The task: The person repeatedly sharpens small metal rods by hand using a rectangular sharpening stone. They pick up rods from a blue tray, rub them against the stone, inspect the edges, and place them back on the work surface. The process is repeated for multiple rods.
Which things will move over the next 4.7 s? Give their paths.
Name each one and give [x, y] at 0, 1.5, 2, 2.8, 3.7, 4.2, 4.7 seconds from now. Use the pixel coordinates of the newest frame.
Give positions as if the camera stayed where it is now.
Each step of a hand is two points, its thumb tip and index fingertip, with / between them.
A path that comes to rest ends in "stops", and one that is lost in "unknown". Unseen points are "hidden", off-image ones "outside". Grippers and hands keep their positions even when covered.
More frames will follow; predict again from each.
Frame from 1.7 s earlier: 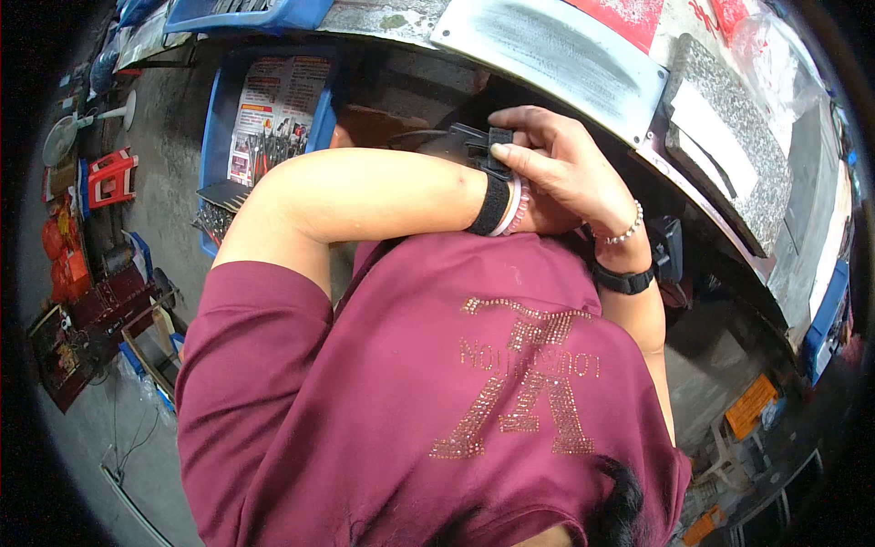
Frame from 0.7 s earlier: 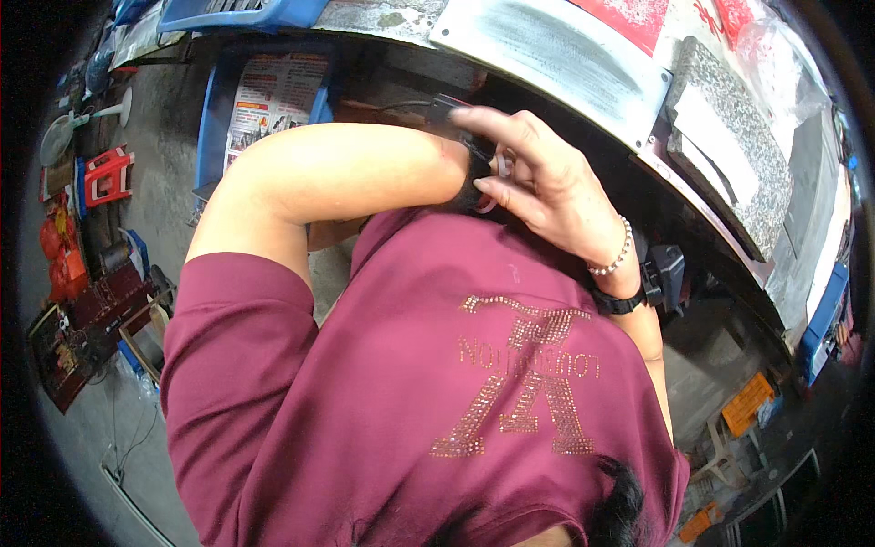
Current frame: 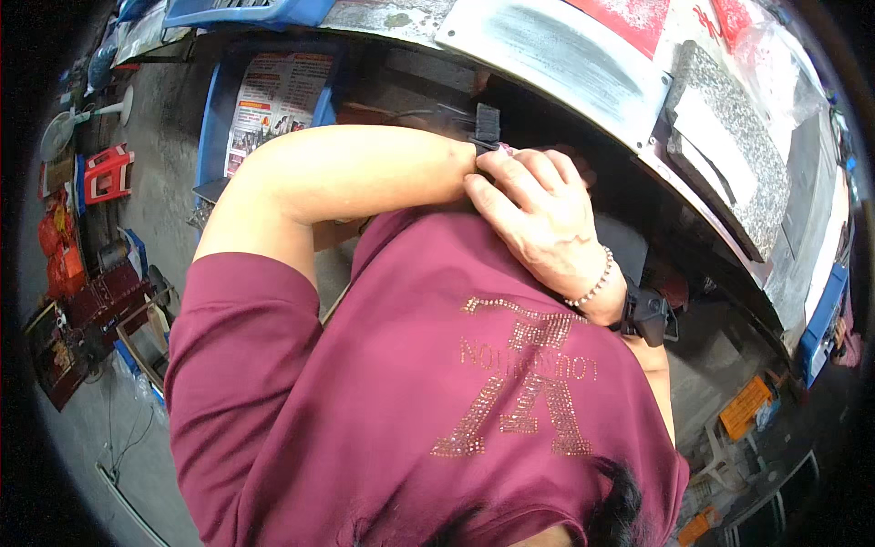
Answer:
left hand: [579, 223]/[574, 220] [576, 224]/[574, 221] [580, 222]/[579, 218] [588, 234]/[589, 227] [534, 195]/[537, 189] [533, 213]/[542, 205] [515, 123]/[520, 140]
right hand: [495, 209]/[474, 183] [500, 186]/[491, 167] [506, 194]/[503, 172] [535, 163]/[521, 137] [466, 209]/[449, 142] [448, 228]/[432, 150] [587, 200]/[600, 208]

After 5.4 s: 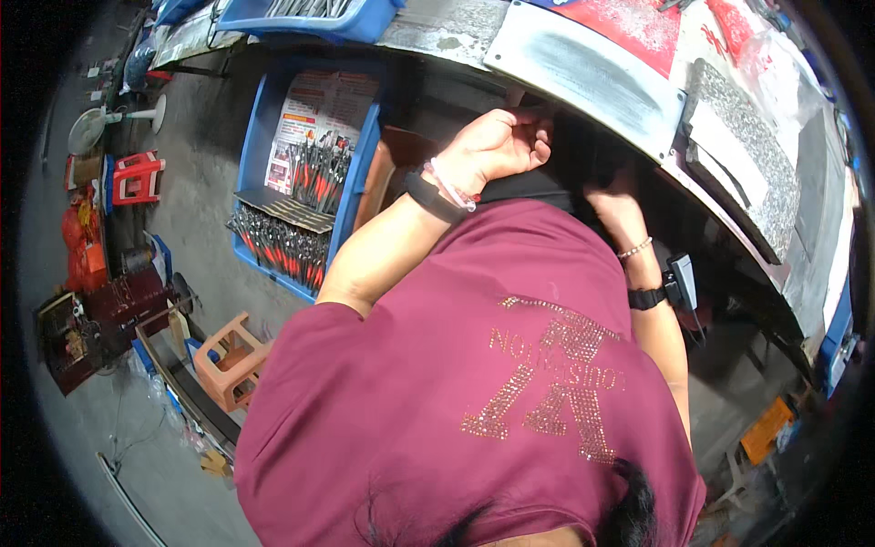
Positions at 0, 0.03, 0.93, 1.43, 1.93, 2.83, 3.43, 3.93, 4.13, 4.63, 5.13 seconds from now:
screwdriver with dark handle: hidden hidden [452, 223] [464, 252] [541, 235] [587, 163] [562, 187] [602, 180] [626, 212] [609, 216] [614, 204]
left hand: [531, 109]/[541, 109] [528, 109]/[539, 109] [495, 84]/[508, 74] [504, 116]/[519, 123] outside outside outside [638, 18]/[648, 20] [581, 10]/[588, 11] [543, 26]/[542, 20] [557, 6]/[561, 3]
right hand: [586, 186]/[613, 164] [584, 193]/[607, 174] [455, 223]/[442, 183] [464, 258]/[439, 235] [508, 206]/[506, 179] [532, 172]/[540, 140] [518, 174]/[529, 143] [548, 183]/[558, 177] [570, 218]/[571, 216] [581, 229]/[581, 229] [593, 217]/[590, 218]

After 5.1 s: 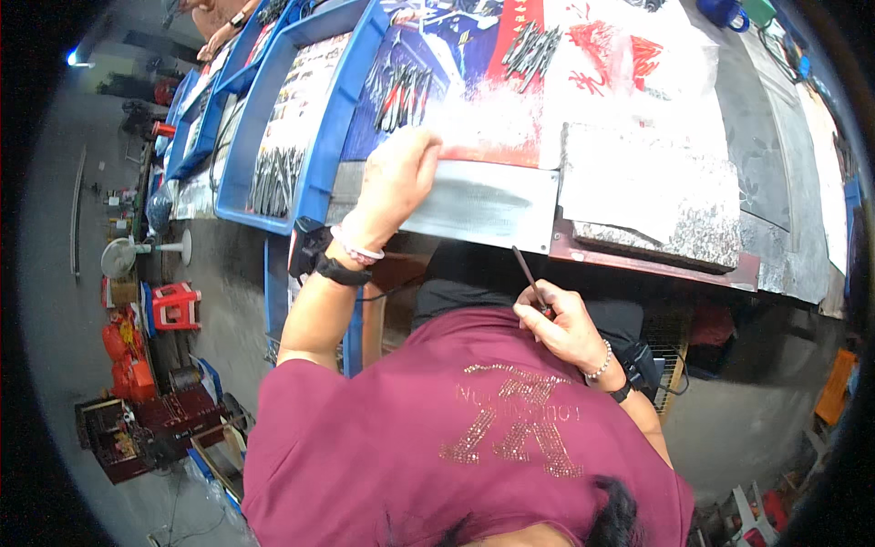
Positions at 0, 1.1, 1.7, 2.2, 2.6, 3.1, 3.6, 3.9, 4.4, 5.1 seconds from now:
screwdriver with dark handle: [537, 293] [542, 283] [561, 288] [536, 298] [535, 299] [552, 292] [622, 271] [659, 239] [683, 71] [657, 63]
dark metal tweezers: hidden hidden hidden [503, 45] [482, 55] [491, 52] [461, 113] [465, 132] [536, 184] [516, 172]
left hand: [433, 146]/[436, 141] [501, 53]/[499, 53] [513, 44]/[504, 50] [511, 40]/[500, 56] [483, 35]/[487, 45] [479, 54]/[469, 68] [438, 112]/[464, 99] [452, 127]/[473, 121] [518, 197]/[522, 176] [521, 191]/[514, 172]
right hand: [517, 312]/[520, 311] [527, 299]/[531, 299] [542, 300]/[543, 304] [529, 311]/[532, 306] [530, 310]/[530, 303] [550, 317]/[552, 311] [588, 288]/[584, 286] [625, 248]/[618, 245] [681, 94]/[677, 82] [674, 78]/[660, 59]

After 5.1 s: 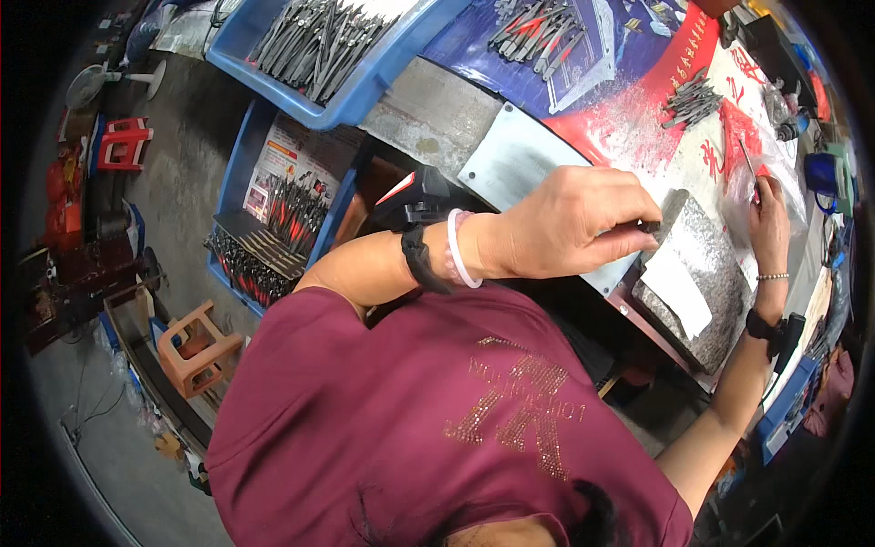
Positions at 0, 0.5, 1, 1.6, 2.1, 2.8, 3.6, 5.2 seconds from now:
screwdriver with dark handle: [753, 175] [771, 195] [703, 374] [705, 358] [685, 345] [537, 373] [443, 338] [429, 343]
dark metal tweezers: [648, 227] [644, 294] [623, 294] [654, 302] [645, 301] [634, 201] [576, 139] outside
small red plastic insert: hidden [758, 213] [662, 341] [666, 327] [651, 321] [662, 159] [573, 88] outside
left hand: [639, 245]/[650, 228] [634, 310]/[642, 297] [602, 354]/[607, 346] [640, 324]/[645, 307] [632, 319]/[628, 302] [643, 164]/[652, 181] [568, 97]/[576, 109] outside
right hand: [756, 197]/[759, 176] [767, 202]/[771, 189] [681, 346]/[680, 333] [679, 333]/[685, 319] [658, 321]/[660, 309] [516, 338]/[506, 311] [473, 327]/[448, 290] [433, 336]/[428, 265]

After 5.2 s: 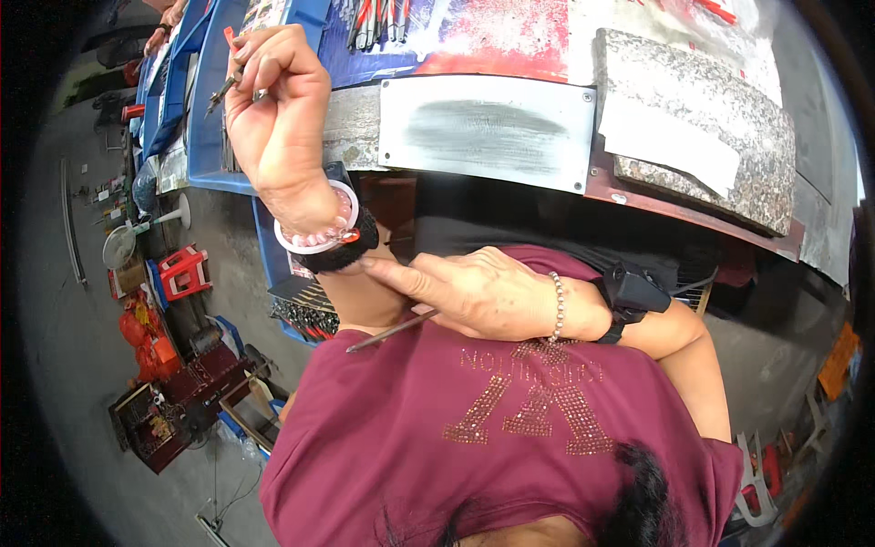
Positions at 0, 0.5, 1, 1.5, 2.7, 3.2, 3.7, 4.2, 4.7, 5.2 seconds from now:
screwdriver with dark handle: [421, 319] [458, 312] [669, 206] [693, 199] [699, 186] [671, 192] [660, 195] [660, 204] [640, 230] [593, 247]
dark metal tweezers: [226, 88] [304, 75] [529, 167] [531, 188] [572, 171] [542, 209] [541, 196] [534, 210] [543, 227] [538, 196]
small red plastic insert: [231, 38] [286, 36] [574, 179] [587, 192] [669, 165] [615, 170] [592, 172] [586, 180] [556, 193] [547, 185]
left hand: [231, 50]/[228, 54] [284, 41]/[288, 45] [540, 195]/[539, 185] [547, 182]/[554, 172] [580, 212]/[567, 202] [545, 160]/[576, 184] [527, 134]/[565, 144] [511, 129]/[557, 150] [516, 145]/[553, 150] [509, 140]/[539, 137]
right hand: [435, 312]/[376, 250] [461, 310]/[419, 272] [582, 224]/[592, 135] [609, 200]/[615, 189] [654, 172]/[653, 154] [605, 190]/[603, 168] [587, 195]/[599, 153] [589, 203]/[590, 169] [572, 221]/[565, 189] [552, 224]/[555, 174]

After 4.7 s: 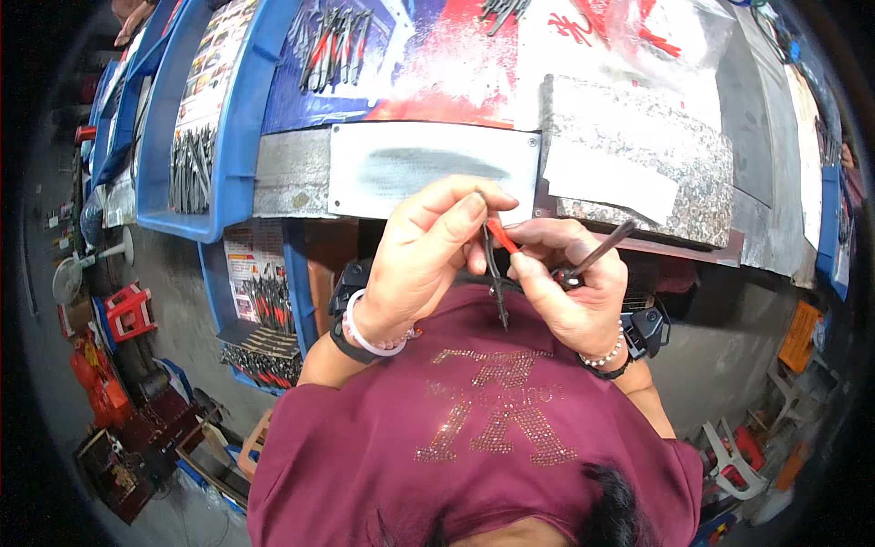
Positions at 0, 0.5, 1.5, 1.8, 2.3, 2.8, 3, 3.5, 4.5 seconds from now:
screwdriver with dark handle: [584, 265] [541, 285] [454, 297] [471, 277] [573, 199] [577, 194] [623, 213] [790, 200] [775, 484]
dark metal tweezers: [494, 271] [487, 242] [425, 192] [427, 190] [488, 229] [496, 229] [536, 193] hidden hidden
small red plastic insert: [503, 237] [496, 231] [455, 212] [463, 214] [495, 225] [505, 224] [556, 198] hidden hidden
left hand: [467, 196]/[501, 197] [460, 190]/[487, 185] [411, 177]/[431, 165] [411, 173]/[432, 163] [440, 195]/[456, 186] [456, 200]/[473, 188] [461, 183]/[497, 153] [631, 318]/[646, 270] [626, 335]/[657, 320]
right hand: [519, 262]/[512, 233] [500, 266]/[504, 221] [459, 277]/[475, 227] [472, 278]/[483, 228] [527, 250]/[504, 231] [534, 236]/[496, 216] [601, 207]/[555, 186] unknown

